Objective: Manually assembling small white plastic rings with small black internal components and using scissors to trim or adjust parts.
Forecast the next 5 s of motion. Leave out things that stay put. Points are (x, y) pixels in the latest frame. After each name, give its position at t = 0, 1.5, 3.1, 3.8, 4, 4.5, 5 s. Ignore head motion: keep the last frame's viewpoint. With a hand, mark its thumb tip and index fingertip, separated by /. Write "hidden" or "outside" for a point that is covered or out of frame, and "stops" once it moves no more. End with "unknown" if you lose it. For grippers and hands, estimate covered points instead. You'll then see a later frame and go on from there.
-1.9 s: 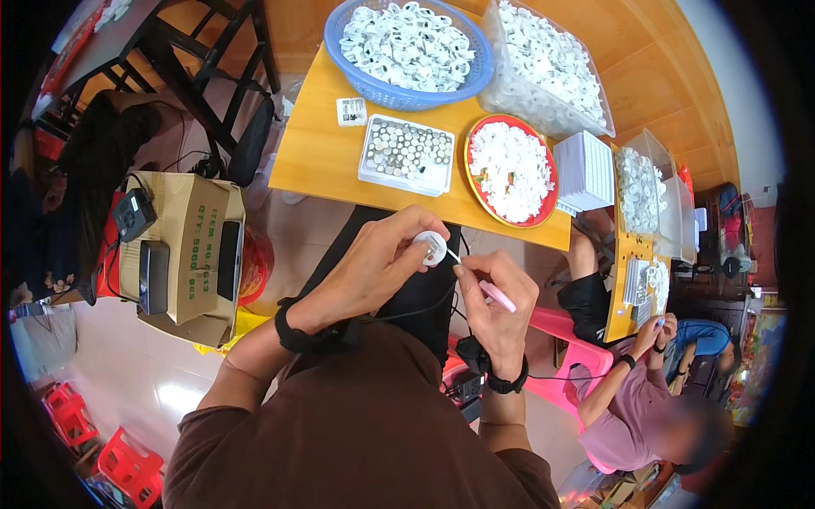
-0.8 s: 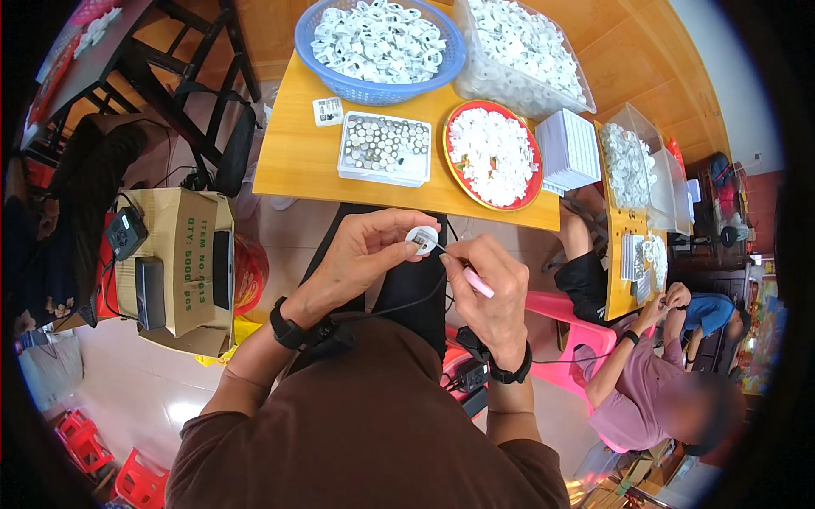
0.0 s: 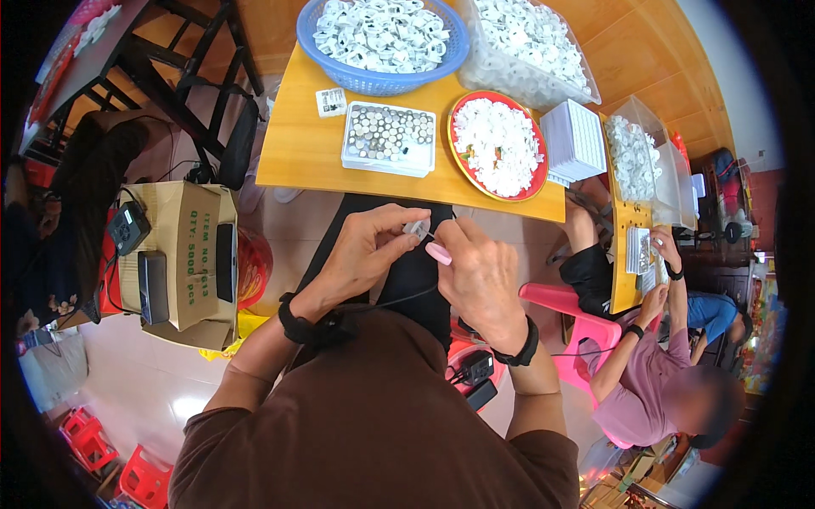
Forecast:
white plastic ring: (416, 229) (421, 229) (419, 225) (415, 225) (416, 225) (408, 222) (401, 217)
pink-handled scissors: (434, 247) (452, 250) (436, 255) (439, 243) (441, 242) (423, 232) (415, 224)
left hand: (412, 240)/(425, 215) (415, 239)/(432, 214) (415, 233)/(426, 213) (408, 230)/(420, 210) (409, 230)/(421, 210) (408, 231)/(417, 211) (399, 222)/(405, 207)
right hand: (446, 251)/(445, 243) (453, 250)/(456, 248) (446, 253)/(449, 253) (443, 245)/(448, 243) (445, 243)/(451, 241) (428, 234)/(435, 239) (425, 232)/(427, 224)

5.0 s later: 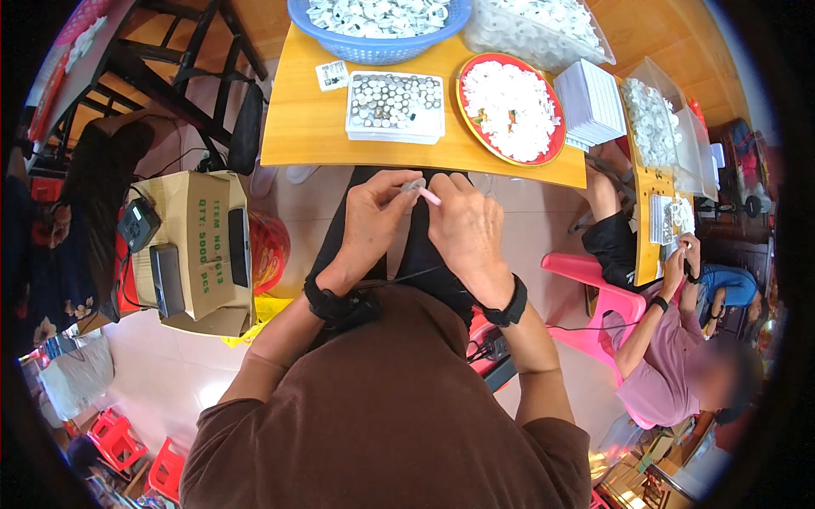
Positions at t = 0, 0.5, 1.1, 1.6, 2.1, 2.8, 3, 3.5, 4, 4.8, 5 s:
white plastic ring: (413, 187) (418, 193) (416, 193) (408, 197) (390, 198) (377, 201) (375, 195) (370, 194) (377, 197) stops
pink-handled scissors: (427, 193) (450, 201) (443, 209) (433, 222) (491, 208) (546, 129) stops
small black component: (413, 117) (413, 117) (413, 117) (413, 117) (413, 117) (413, 117) (412, 118) (420, 108) (429, 127) (455, 128) (452, 126)
left hand: (411, 193)/(416, 177) (410, 192)/(421, 176) (410, 196)/(420, 179) (404, 192)/(416, 178) (390, 192)/(397, 184) (377, 196)/(385, 185) (373, 192)/(382, 181) (369, 191)/(379, 178) (377, 193)/(387, 181) stops
right hand: (439, 201)/(440, 193) (452, 203)/(458, 204) (444, 206)/(451, 207) (432, 216)/(439, 214) (481, 206)/(486, 190) (464, 130)/(458, 117) (426, 124)/(421, 115) (430, 114)/(430, 110) (441, 133)/(439, 121) (469, 131)/(463, 117) (467, 131)/(460, 115)

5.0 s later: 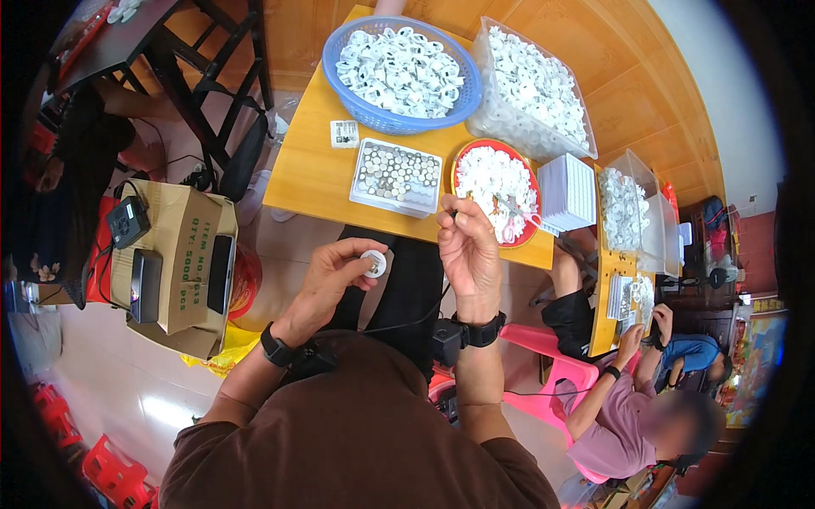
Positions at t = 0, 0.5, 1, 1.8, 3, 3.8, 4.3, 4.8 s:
white plastic ring: (373, 263) (387, 255) (387, 252) (390, 257) (396, 258) stops
small black component: (452, 213) (447, 223) (408, 253) (393, 254) (392, 262) (394, 269) hidden hidden
right hand: (461, 216)/(458, 201) (455, 228)/(457, 214) (413, 259)/(421, 245) (406, 257)/(408, 243) (400, 259)/(405, 247) (401, 265)/(403, 256) (395, 261)/(399, 256) (395, 266)/(401, 265)

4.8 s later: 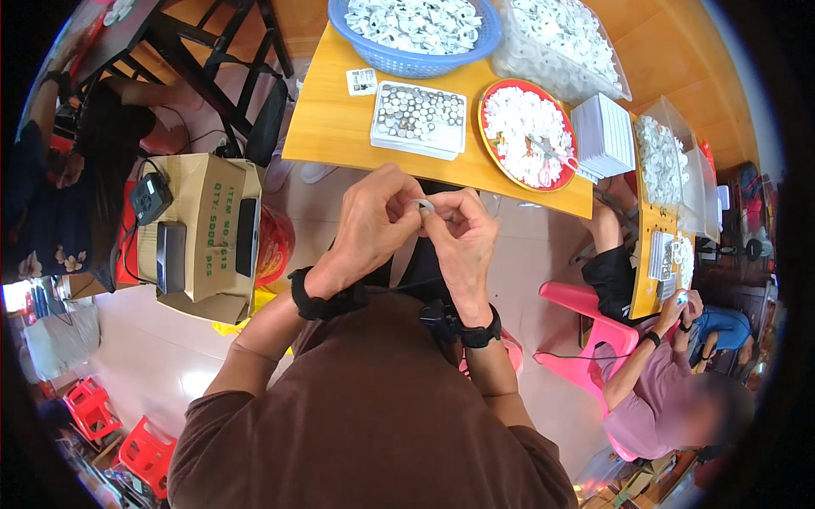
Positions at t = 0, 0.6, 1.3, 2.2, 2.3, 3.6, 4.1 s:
white plastic ring: (423, 206) (429, 203) (415, 201) (414, 215) (413, 214) (410, 215) (406, 217)
left hand: (416, 203)/(415, 197) (412, 208)/(422, 199) (409, 201)/(408, 187) (409, 207)/(422, 206) (408, 203)/(421, 203) (403, 200)/(418, 202) (399, 201)/(415, 203)
right hand: (422, 208)/(428, 207) (428, 204)/(435, 200) (424, 207)/(430, 194) (475, 193)/(477, 187) (495, 183)/(497, 178) (500, 170)/(502, 159) (507, 173)/(505, 159)

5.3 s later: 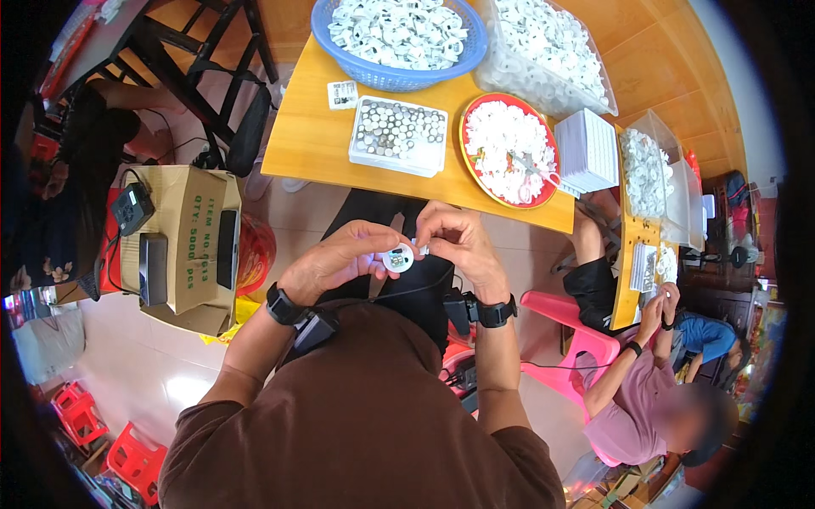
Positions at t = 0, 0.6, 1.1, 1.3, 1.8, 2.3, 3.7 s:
white plastic ring: (397, 258) (402, 243) (399, 245) (398, 246) (400, 247) (408, 232) (405, 233)
small white plastic cap: (422, 248) (430, 231) (402, 241) (399, 245) (401, 247) (413, 235) (405, 231)
left hand: (393, 235)/(412, 248) (394, 226)/(414, 229) (392, 226)/(410, 225) (392, 227)/(409, 225) (394, 230)/(410, 228) (406, 234)/(415, 226) (396, 229)/(406, 221)
right hand: (427, 249)/(423, 245) (432, 234)/(431, 220) (411, 243)/(412, 233) (410, 244)/(411, 234) (412, 245)/(412, 235) (412, 240)/(418, 226) (412, 235)/(419, 227)

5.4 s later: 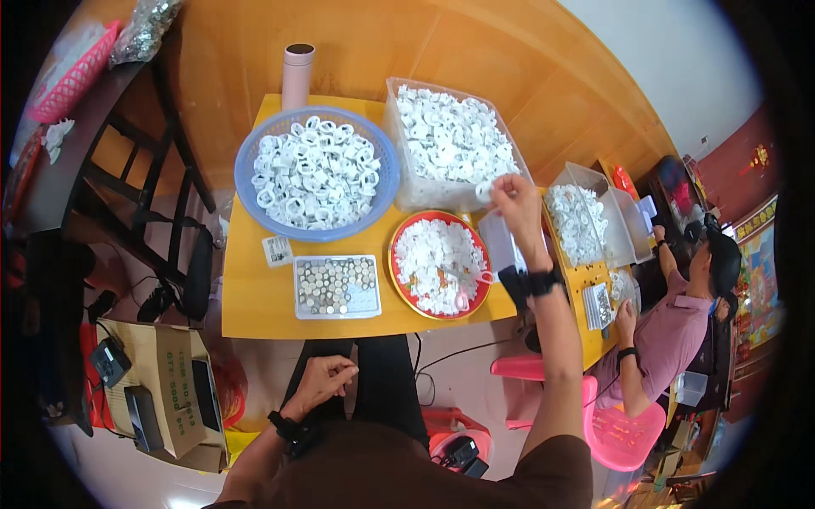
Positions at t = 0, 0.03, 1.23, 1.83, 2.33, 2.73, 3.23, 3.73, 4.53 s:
pink-handled scissors: (469, 281) (469, 281) (468, 277) (466, 280) (468, 279) (496, 308) (491, 307) (493, 298) hidden
right hand: (494, 189)/(495, 189) (493, 178)/(494, 178) (472, 282)/(475, 271) (463, 291)/(470, 269) (473, 294)/(476, 272) (496, 323)/(502, 311) (493, 310)/(497, 305) (496, 295)/(498, 287) (319, 199)/(304, 193)

